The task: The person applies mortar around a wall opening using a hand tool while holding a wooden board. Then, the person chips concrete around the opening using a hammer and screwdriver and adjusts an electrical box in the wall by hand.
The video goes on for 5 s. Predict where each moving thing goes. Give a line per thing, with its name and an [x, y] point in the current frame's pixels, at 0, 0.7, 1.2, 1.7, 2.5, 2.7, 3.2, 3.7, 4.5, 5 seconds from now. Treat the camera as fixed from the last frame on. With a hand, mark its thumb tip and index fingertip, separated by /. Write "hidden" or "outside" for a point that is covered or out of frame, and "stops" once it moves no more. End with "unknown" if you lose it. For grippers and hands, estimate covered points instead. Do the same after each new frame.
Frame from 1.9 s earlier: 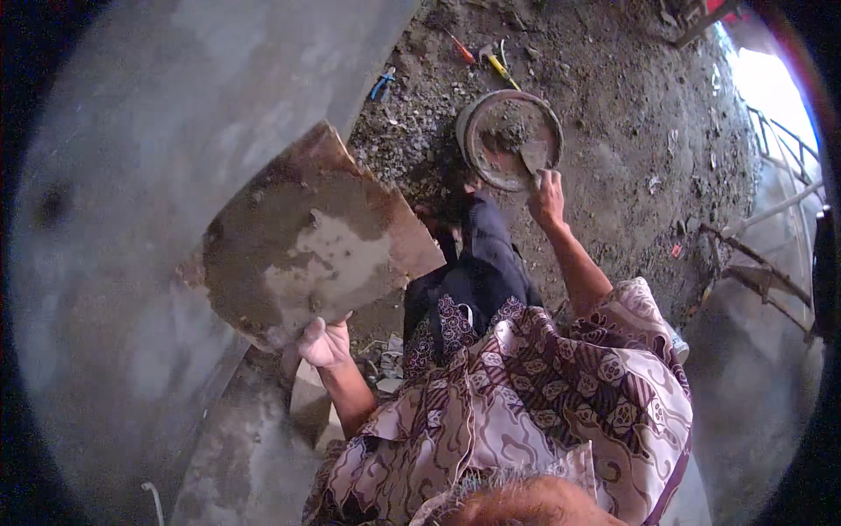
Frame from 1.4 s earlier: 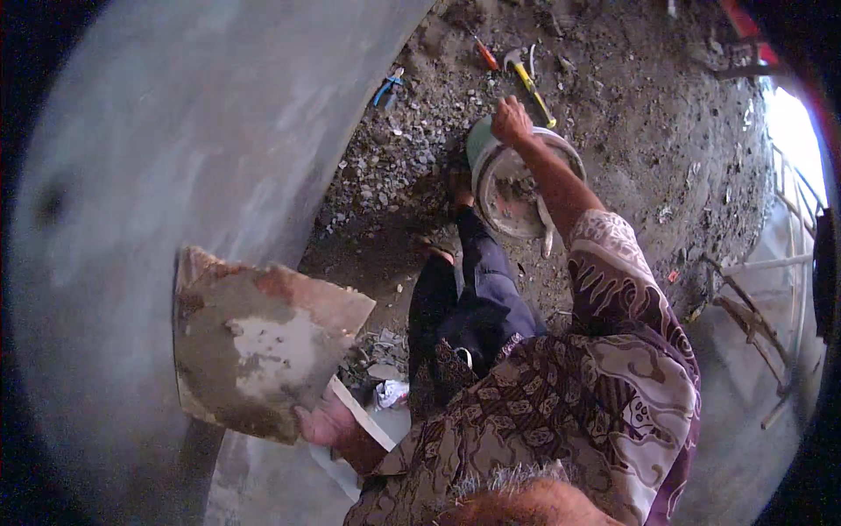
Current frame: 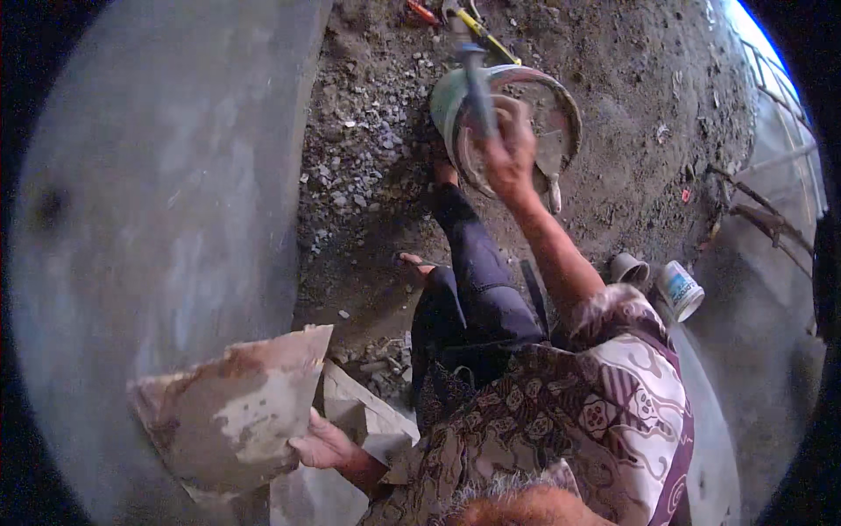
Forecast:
mortar-stained wooden board: [236, 410] [314, 329] [288, 311] [320, 227] [299, 124] [310, 76] [242, 56] [226, 135] [352, 233] [454, 273]
blue-handled pliers: [478, 92] [546, 106] [585, 270] [544, 345] [531, 265] [498, 221] [430, 200] [494, 70] hidden hidden
left hand: [288, 432]/[273, 413] [339, 395]/[322, 360] [319, 376]/[300, 338] [314, 286]/[312, 251] [285, 173]/[290, 148] [293, 111]/[295, 91] [240, 90]/[239, 70] [245, 152]/[234, 142] [385, 223]/[377, 226] [468, 278]/[456, 280]
right hand: [476, 114]/[483, 96] [544, 117]/[537, 113] [581, 233]/[575, 233] [545, 316]/[541, 317] [530, 249]/[528, 247] [506, 210]/[506, 210] [455, 182]/[451, 184] [502, 66]/[504, 70] unknown

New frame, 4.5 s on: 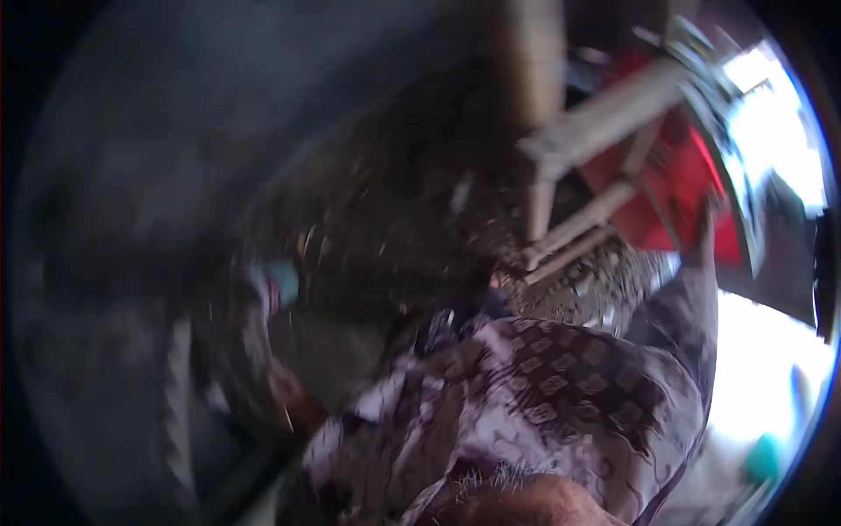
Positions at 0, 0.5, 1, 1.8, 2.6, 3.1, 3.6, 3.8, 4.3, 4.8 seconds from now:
mortar-stained wooden board: [250, 339] [295, 445] [235, 415] [268, 435] [249, 381] [245, 405] [191, 452] [161, 433] [163, 468] [113, 400]
orange-handled screwdriver: [474, 235] [474, 235] [474, 235] [474, 235] [241, 199] [234, 207] [201, 291] [213, 301] [191, 312] [130, 323]
left hand: [278, 360]/[272, 353] [302, 458]/[292, 450] [252, 435]/[247, 430] [279, 444]/[276, 436] [239, 397]/[247, 392] [250, 414]/[255, 413] [199, 457]/[198, 453] [175, 448]/[171, 444] [171, 471]/[170, 471] [123, 418]/[121, 410]
right hand: [713, 164]/[717, 162] [495, 275]/[502, 264] [73, 370]/[60, 336] [263, 208]/[261, 204] [247, 202]/[242, 205] [235, 209]/[229, 203] [195, 289]/[191, 276] [199, 295]/[196, 283] [180, 308]/[175, 297] [125, 321]/[127, 318]

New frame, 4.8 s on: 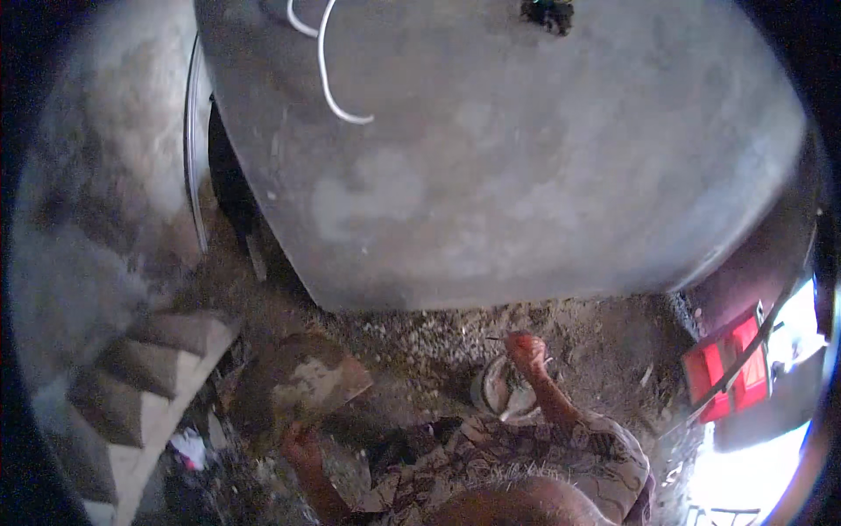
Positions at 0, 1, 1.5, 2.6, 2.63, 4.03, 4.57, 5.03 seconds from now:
mortar-stained wooden board: [300, 384] [450, 115] stops
orange-handled screwdriver: [523, 342] [561, 55] [546, 34] [522, 22] [522, 22] [543, 26] [544, 23] [530, 20]
left hand: [291, 422]/[289, 407] [439, 132]/[436, 114] [442, 124]/[440, 108] stops
right hand: [507, 335]/[510, 334] [540, 39]/[542, 39] [526, 23]/[528, 23] [503, 22]/[512, 22] [503, 22]/[512, 23] [529, 17]/[525, 25] [529, 13]/[524, 23] [509, 14]/[512, 24]

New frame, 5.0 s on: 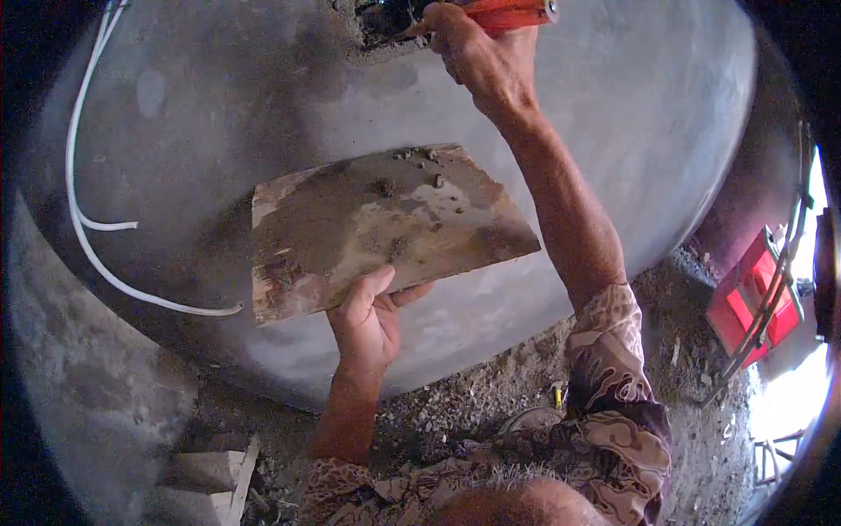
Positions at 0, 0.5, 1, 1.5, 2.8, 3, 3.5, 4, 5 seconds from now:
mortar-stained wooden board: [385, 229] [387, 228] [381, 229] [379, 228] [373, 226] [368, 227] [364, 227] [376, 228] [390, 227]
orange-handled screwdriver: [484, 13] [434, 37] [438, 19] [465, 24] [467, 35] [472, 30] [479, 24] [475, 19] [499, 35]
left hand: [382, 268]/[373, 229] [381, 265]/[374, 226] [383, 267]/[376, 226] [390, 263]/[382, 223] [397, 260]/[392, 224] [398, 261]/[396, 228] [407, 264]/[410, 238] [397, 266]/[392, 224] [382, 268]/[370, 226]
right hand: [438, 11]/[447, 30] [397, 37]/[422, 41] [402, 15]/[428, 24] [411, 23]/[433, 22] [415, 23]/[441, 23] [409, 21]/[436, 21] [424, 16]/[433, 24] [428, 10]/[438, 15] [453, 20]/[456, 31]

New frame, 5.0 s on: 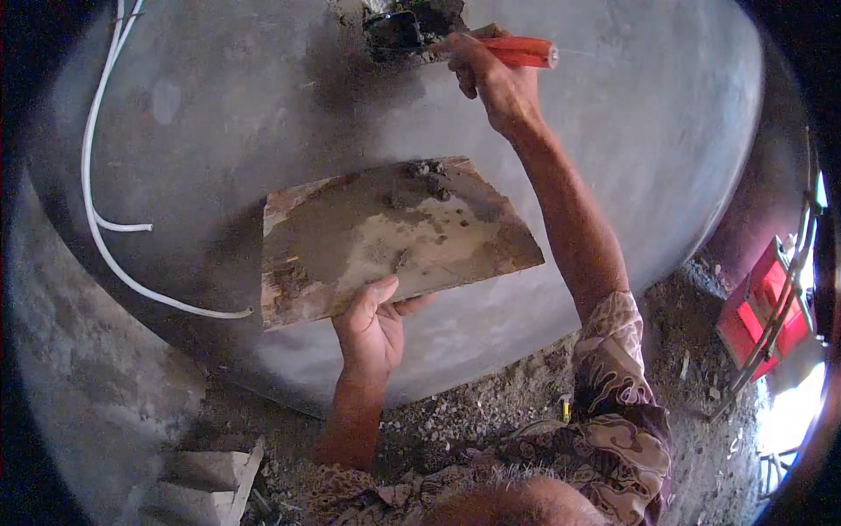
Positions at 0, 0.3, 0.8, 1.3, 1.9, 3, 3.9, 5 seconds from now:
mortar-stained wooden board: [394, 238] [392, 237] [389, 237] [377, 239] [390, 239] [398, 249] [387, 236] [398, 237]
orange-handled screwdriver: [499, 50] [497, 39] [527, 46] [511, 51] [505, 26] [497, 6] [511, 47] [533, 36]
left hand: [385, 277]/[376, 237] [384, 277]/[378, 239] [390, 277]/[379, 239] [404, 273]/[405, 243] [401, 277]/[396, 241] [364, 308]/[356, 258] [396, 274]/[391, 241] [377, 289]/[376, 250]
right hand: [454, 37]/[458, 46] [454, 29]/[453, 41] [485, 28]/[491, 35] [469, 35]/[479, 44] [461, 14]/[466, 40] [455, 1]/[465, 23] [461, 32]/[471, 46] [504, 18]/[505, 30]

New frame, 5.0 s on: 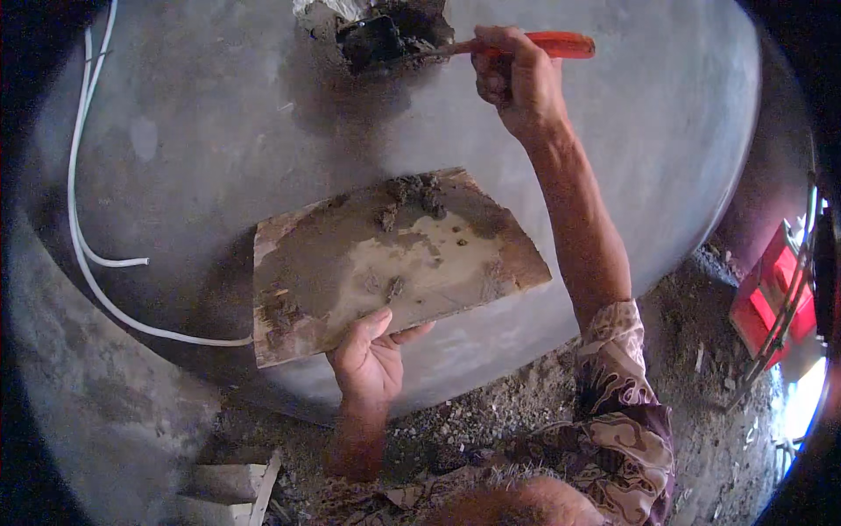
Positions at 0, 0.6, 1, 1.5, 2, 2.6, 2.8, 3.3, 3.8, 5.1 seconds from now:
mortar-stained wooden board: [392, 262] [390, 270] [397, 270] [395, 271] [389, 271] [380, 269] [391, 263] [399, 262] [404, 261] [410, 258]
orange-handled screwdriver: [513, 45] [486, 22] [454, 33] [465, 48] [437, 57] [535, 51] [573, 50] [449, 23] [498, 29] [533, 54]
left hand: [374, 314]/[372, 274] [365, 332]/[359, 286] [360, 335]/[349, 284] [354, 338]/[347, 289] [361, 336]/[349, 288] [393, 316]/[394, 300] [403, 312]/[388, 281] [383, 314]/[374, 276] [376, 320]/[368, 275] [386, 317]/[377, 274]
right hand: [480, 28]/[482, 41] [444, 13]/[450, 33] [412, 28]/[428, 43] [415, 34]/[434, 41] [393, 46]/[416, 49] [502, 28]/[502, 38] [531, 22]/[538, 33] [411, 28]/[438, 37] [452, 11]/[462, 26] [473, 31]/[491, 45]

